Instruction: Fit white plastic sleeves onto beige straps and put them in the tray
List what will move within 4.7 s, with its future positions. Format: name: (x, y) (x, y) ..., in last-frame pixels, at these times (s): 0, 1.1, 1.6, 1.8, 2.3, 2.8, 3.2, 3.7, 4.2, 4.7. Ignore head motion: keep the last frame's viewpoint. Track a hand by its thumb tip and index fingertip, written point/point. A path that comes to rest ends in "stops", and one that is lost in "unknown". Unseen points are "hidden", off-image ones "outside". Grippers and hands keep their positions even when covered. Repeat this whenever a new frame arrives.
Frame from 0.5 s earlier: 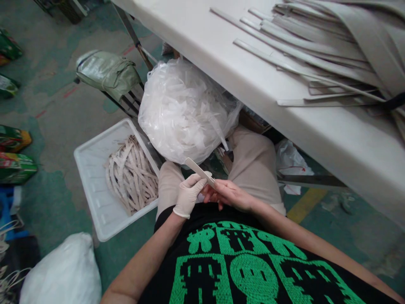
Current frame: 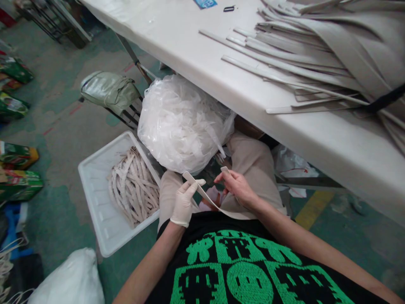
beige strap: (212, 203) (229, 196) (228, 194) (226, 193) (227, 192) (215, 190) (216, 191) (218, 184) (215, 194) (216, 192)
beige strap: (225, 171) (227, 167) (226, 167) (225, 169) (227, 167) (210, 173) (210, 172) (235, 191) (276, 214) (278, 213)
white plastic sleeve: hidden hidden hidden (200, 153) (199, 166) (194, 171) (195, 173) (191, 174) (192, 171) (198, 173)
left hand: (198, 182)/(201, 181) (197, 153)/(198, 157) (203, 148)/(204, 154) (206, 147)/(205, 154) (200, 167)/(199, 173) (204, 185)/(204, 189) (211, 192)/(211, 188) (200, 177)/(204, 182) (199, 177)/(205, 178) (211, 185)/(214, 184)
right hand: (217, 175)/(214, 184) (219, 171)/(218, 174) (218, 171)/(218, 175) (216, 171)/(216, 175) (218, 170)/(216, 175) (202, 180)/(201, 183) (200, 179)/(199, 182) (223, 193)/(229, 202) (223, 205)/(227, 209) (215, 195)/(218, 202)

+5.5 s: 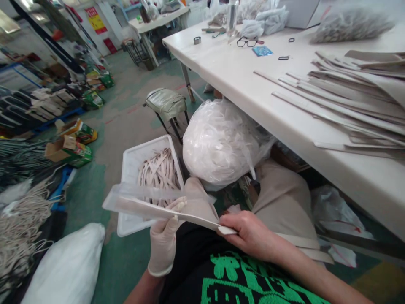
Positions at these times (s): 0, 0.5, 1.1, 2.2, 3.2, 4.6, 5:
beige strap: (193, 219) (205, 216) (209, 209) (249, 237) (239, 223) (238, 209) (246, 207)
beige strap: (307, 253) hidden hidden (261, 222) hidden hidden hidden
white plastic sleeve: (142, 197) (177, 200) (192, 200) (196, 198) (203, 201) (220, 181) (241, 200)
left hand: (179, 214)/(181, 205) (188, 202)/(194, 199) (214, 209)/(222, 207) (199, 193)/(202, 190) (215, 205)/(224, 207) (224, 180)/(223, 176) (238, 200)/(239, 200)
right hand: (220, 230)/(230, 239) (222, 224)/(227, 232) (221, 219)/(228, 229) (243, 225)/(233, 230) (235, 225)/(225, 221) (238, 194)/(232, 193) (236, 185)/(230, 190)

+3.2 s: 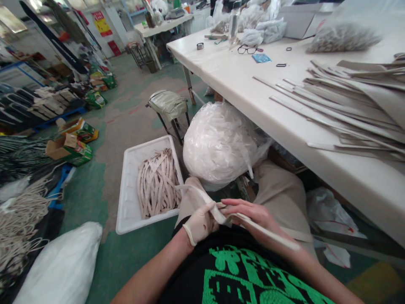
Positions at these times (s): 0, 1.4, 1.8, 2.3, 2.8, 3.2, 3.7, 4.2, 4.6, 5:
beige strap: (237, 218) (236, 206) (244, 204) (224, 188) (225, 183) (235, 192) (227, 189) (212, 188) (209, 185) (155, 171)
beige strap: hidden hidden hidden (293, 216) (290, 222) (300, 221) (297, 221) (293, 222) (296, 221) (247, 190)
white plastic sleeve: (202, 198) (220, 179) (239, 197) (218, 181) (224, 178) (232, 191) (221, 181) (208, 182) (212, 187) (155, 171)
left hand: (215, 202)/(223, 204) (223, 178)/(223, 174) (236, 198)/(237, 198) (224, 175)/(227, 175) (232, 186)/(232, 185) (232, 193)/(231, 193) (231, 183)/(233, 181) (207, 173)/(210, 172) (194, 171)/(197, 171) (143, 165)/(134, 158)
right hand: (234, 218)/(224, 215) (237, 191)/(231, 191) (235, 182)/(229, 188) (229, 196)/(226, 202) (225, 202)/(229, 211) (237, 189)/(230, 190) (226, 192)/(226, 201) (216, 201)/(225, 210) (232, 190)/(227, 193) (240, 189)/(235, 192)

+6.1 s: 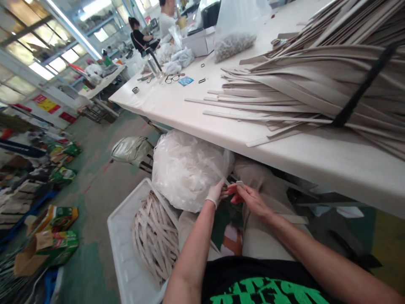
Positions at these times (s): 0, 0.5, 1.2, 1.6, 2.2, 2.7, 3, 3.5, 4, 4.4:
beige strap: (292, 220) (293, 219) (282, 214) (280, 212) (282, 212) (286, 218) (292, 239) stops
white plastic sleeve: (220, 174) (214, 190) (208, 200) (208, 204) (211, 207) (204, 209) (199, 208) (201, 207) stops
left hand: (225, 178)/(228, 185) (222, 192)/(228, 196) (228, 222)/(230, 225) (224, 216)/(224, 217) (239, 233)/(243, 232) (220, 222)/(222, 224) (216, 215)/(218, 215) (217, 215)/(220, 215) (219, 217)/(222, 214) (216, 213)/(218, 211)
right hand: (236, 185)/(227, 188) (228, 186)/(226, 192) (213, 209)/(217, 211) (214, 210)/(218, 213) (214, 209)/(218, 212) (229, 210)/(229, 215) (233, 239)/(238, 252) (226, 232)/(234, 243) (224, 233)/(231, 243) (226, 228)/(233, 240)

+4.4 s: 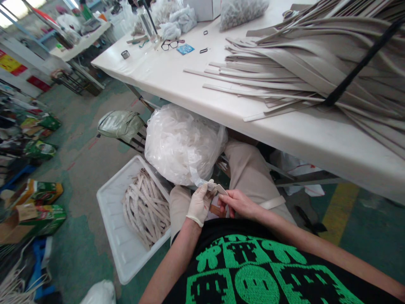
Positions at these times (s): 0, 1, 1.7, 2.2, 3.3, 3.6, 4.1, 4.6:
beige strap: (271, 203) (262, 201) (237, 210) (176, 219) (193, 212) (211, 215) (192, 213) (206, 218)
white plastic sleeve: (196, 176) (179, 177) (145, 236) (123, 231) (172, 209) (173, 207) (176, 213) (194, 217)
left hand: (207, 183)/(209, 183) (181, 206)/(183, 200) (141, 240)/(145, 232) (130, 230)/(134, 221) (180, 206)/(181, 199) (175, 205)/(177, 201) (193, 209)/(198, 204) (166, 202)/(169, 198)
right hand: (215, 195)/(220, 205) (202, 210)/(191, 199) (178, 242)/(162, 227) (176, 219)/(162, 207) (202, 221)/(195, 216) (227, 221)/(223, 233) (203, 217)/(198, 222) (224, 204)/(225, 213)

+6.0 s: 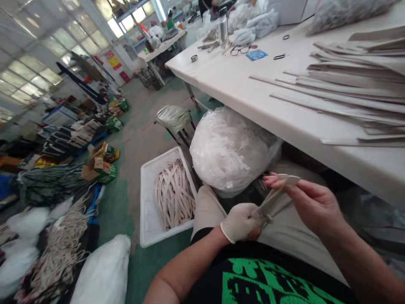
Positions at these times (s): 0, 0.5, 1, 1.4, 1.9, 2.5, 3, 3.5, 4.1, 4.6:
beige strap: (269, 205) (256, 209) (130, 182) (163, 183) hidden hidden hidden hidden hidden hidden
white plastic sleeve: (266, 209) (243, 219) (130, 182) (163, 183) hidden hidden hidden hidden hidden hidden
white plastic sleeve: hidden hidden hidden hidden (226, 165) (227, 178) (227, 181) (232, 188) (233, 191) (236, 197)
left hand: (272, 219)/(268, 221) (240, 229)/(239, 225) (133, 191)/(126, 182) (160, 173)/(162, 174) (230, 172)/(224, 171) (230, 180)/(227, 178) (233, 193)/(231, 195) (232, 195)/(233, 200) (239, 202)/(237, 201) (240, 208)/(243, 213)
right hand: (282, 185)/(269, 185) (293, 173)/(285, 174) (267, 185)/(261, 185) (255, 192)/(252, 192) (255, 187)/(253, 188) (252, 189)/(249, 190) (251, 191)/(249, 192) (237, 184)/(233, 183) (229, 181)/(228, 183) (230, 183)/(230, 185)

